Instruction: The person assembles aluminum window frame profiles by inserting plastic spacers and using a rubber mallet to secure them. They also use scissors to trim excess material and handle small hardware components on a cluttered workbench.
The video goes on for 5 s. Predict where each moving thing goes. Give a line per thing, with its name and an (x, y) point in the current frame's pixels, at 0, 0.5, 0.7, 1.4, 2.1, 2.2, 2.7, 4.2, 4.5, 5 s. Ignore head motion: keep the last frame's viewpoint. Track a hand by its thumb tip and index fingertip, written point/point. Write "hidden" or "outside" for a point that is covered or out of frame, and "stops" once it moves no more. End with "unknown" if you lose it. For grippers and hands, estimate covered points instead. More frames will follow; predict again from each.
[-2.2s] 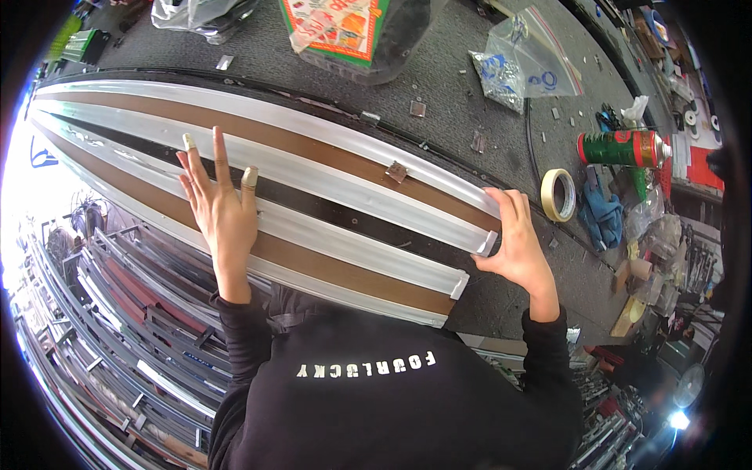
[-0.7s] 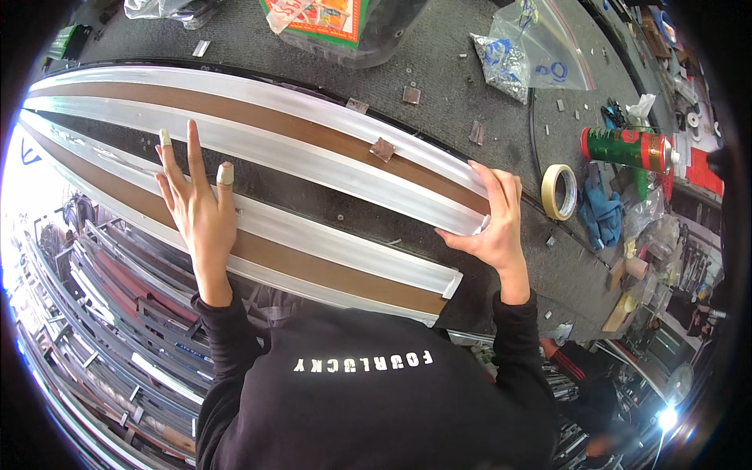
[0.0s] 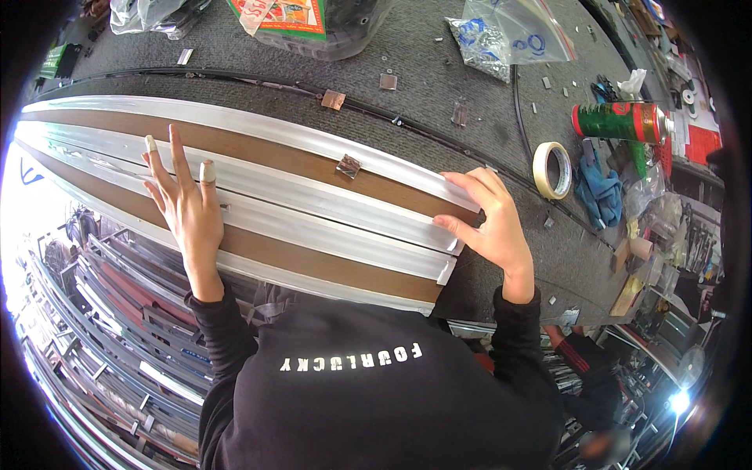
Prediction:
long white aluminum profile with brown stripe: (264, 153) (114, 85) stops
left hand: (205, 160)/(173, 128) (175, 210)/(147, 174) (188, 209)/(156, 175) (93, 298)/(84, 287) (81, 222)/(82, 220) (69, 222)/(69, 221) (54, 217)/(58, 219) (62, 146)/(65, 144) (70, 155)/(73, 153) (86, 167)/(91, 163)
right hand: (439, 221)/(448, 180) (448, 178)/(456, 175) (397, 165)/(402, 137) (112, 197)/(104, 186) (34, 155)/(31, 153) (31, 164)/(28, 164) unknown

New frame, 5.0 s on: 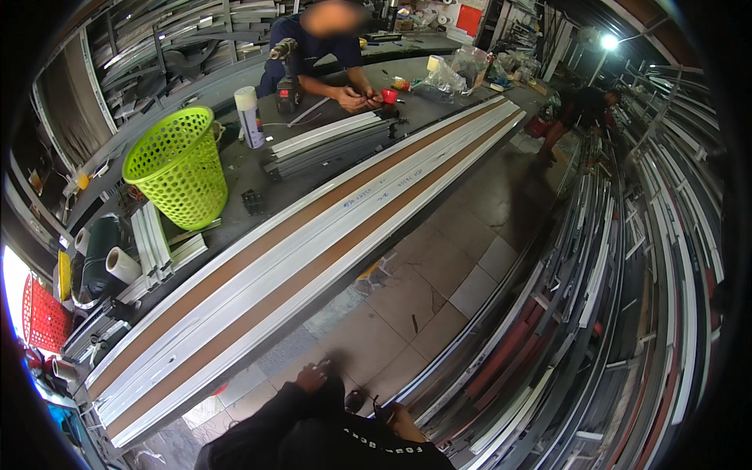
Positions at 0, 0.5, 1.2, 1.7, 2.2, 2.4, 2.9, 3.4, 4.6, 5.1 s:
yellow-handled scissors: (382, 411) (440, 346) (523, 200) (475, 135) (423, 114) stops
small yellow jar with red lid: (401, 83) (401, 83) (401, 83) (401, 83) (401, 83) (396, 87) (418, 83) (414, 94) (409, 100) (408, 99)
left hand: (326, 379)/(324, 376) (367, 320)/(362, 321) (449, 259)/(444, 258) (433, 152)/(418, 137) stops
right hand: (391, 401)/(384, 403) (437, 343)/(431, 345) (530, 211)/(512, 209) (481, 150)/(467, 138) (411, 104)/(407, 99) (392, 95)/(398, 86) (416, 80)/(416, 80) (406, 98)/(407, 86) (405, 110)/(409, 101) (406, 109)/(409, 103)

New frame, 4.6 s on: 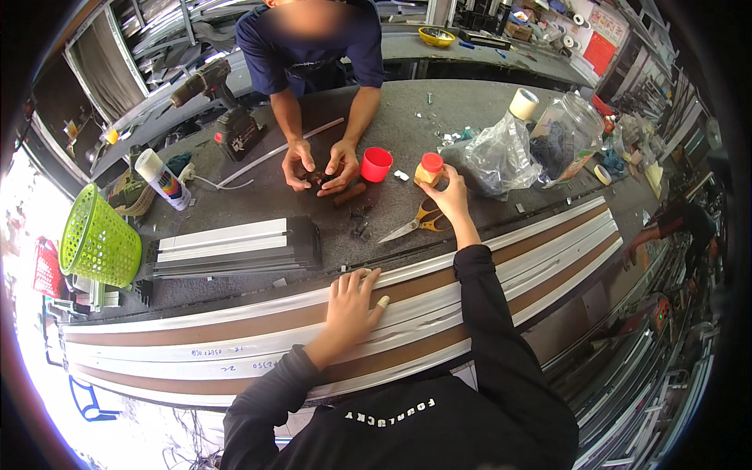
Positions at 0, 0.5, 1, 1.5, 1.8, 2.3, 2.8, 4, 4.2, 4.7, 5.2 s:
small yellow jar with red lid: (429, 170) (428, 169) (426, 169) (431, 164) (433, 165) (435, 169) (437, 173) (454, 152) (456, 156) (426, 171) (425, 172)
right hand: (421, 184)/(438, 167) (422, 182)/(435, 171) (419, 185)/(436, 151) (426, 179)/(437, 152) (430, 176)/(443, 151) (435, 179)/(443, 150) (441, 185)/(443, 156) (442, 162)/(461, 155) (441, 165)/(459, 159) (412, 187)/(435, 174) (413, 195)/(437, 178)

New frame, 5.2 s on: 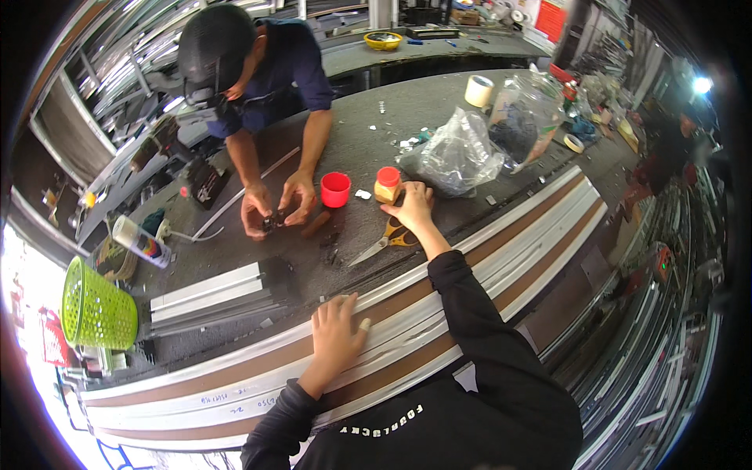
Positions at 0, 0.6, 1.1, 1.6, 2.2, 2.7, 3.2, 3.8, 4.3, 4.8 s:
handful of small metal brackets: hidden hidden hidden hidden hidden hidden hidden (543, 84) (576, 85) (582, 142)
left hand: (366, 324)/(353, 295) (357, 326)/(344, 296) (412, 307)/(403, 290) (591, 294)/(587, 271) (577, 188)/(571, 167) (559, 174)/(546, 160) (606, 166)/(597, 153) (597, 165)/(587, 159) (590, 151)/(585, 151) (572, 131)/(574, 121)
right hand: (382, 209)/(402, 187) (552, 293)/(564, 289) (472, 403)/(471, 409) (563, 366)/(558, 368) (600, 250)/(595, 252) (634, 182)/(631, 180) (557, 94)/(556, 90) (541, 87)/(541, 90) (575, 74)/(578, 86) (597, 108)/(592, 115)

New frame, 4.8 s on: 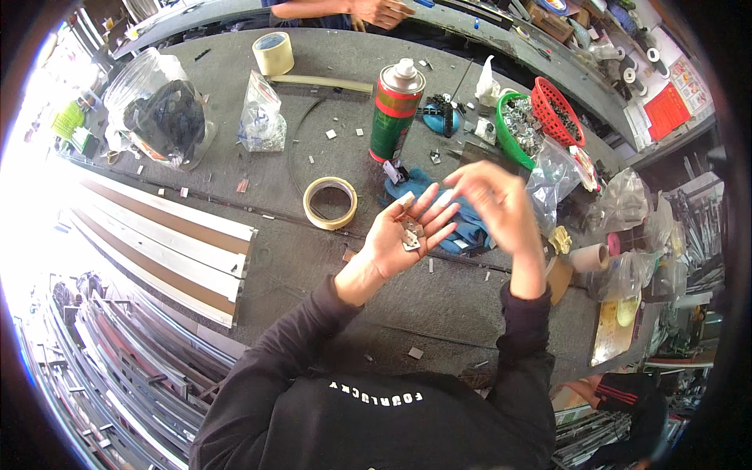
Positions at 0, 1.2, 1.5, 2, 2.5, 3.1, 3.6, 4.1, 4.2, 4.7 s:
handful of small metal brackets: (410, 233) (410, 260) (414, 261) (418, 260) (395, 258) (386, 261) (388, 254) (401, 256) (402, 256) (393, 260)
single small metal bracket: hidden hidden hidden (411, 272) (540, 127) hidden hidden hidden hidden hidden
left hand: (403, 194)/(434, 182) (403, 209)/(445, 209) (410, 211)/(457, 213) (403, 207)/(454, 208) (390, 209)/(431, 209) (378, 211)/(418, 209) (378, 207)/(421, 207) (396, 215)/(428, 210) (401, 217)/(428, 215) (406, 215)/(430, 211)
right hand: (466, 180)/(458, 194) (508, 370)/(512, 364) (417, 317)/(427, 311) (407, 273)/(418, 272) (542, 128)/(547, 133) (513, 140)/(522, 142) (528, 136)/(532, 138) (423, 248)/(424, 237) (432, 250)/(433, 242) (458, 318)/(460, 313)

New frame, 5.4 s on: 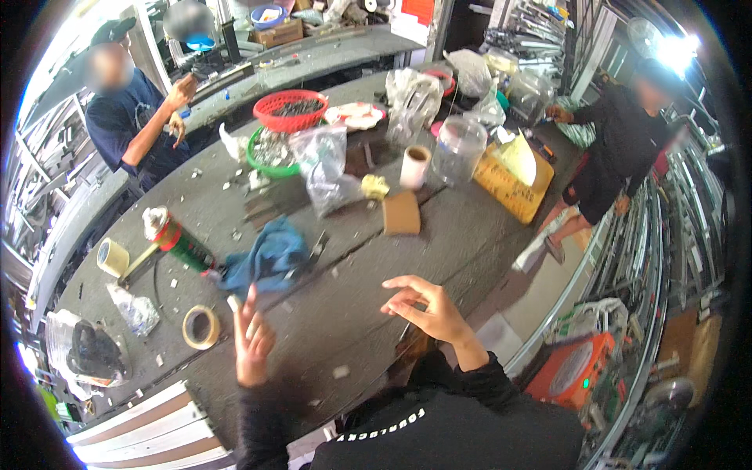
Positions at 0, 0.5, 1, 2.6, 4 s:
left hand: (226, 307)/(255, 289) (264, 349)/(248, 336) (288, 376)/(257, 375) (286, 376)/(273, 369) (292, 362)/(294, 349)
right hand: (395, 301)/(389, 300) (514, 56)/(508, 62) (489, 53)/(486, 58) (487, 54)/(482, 55) (480, 54)/(487, 62)

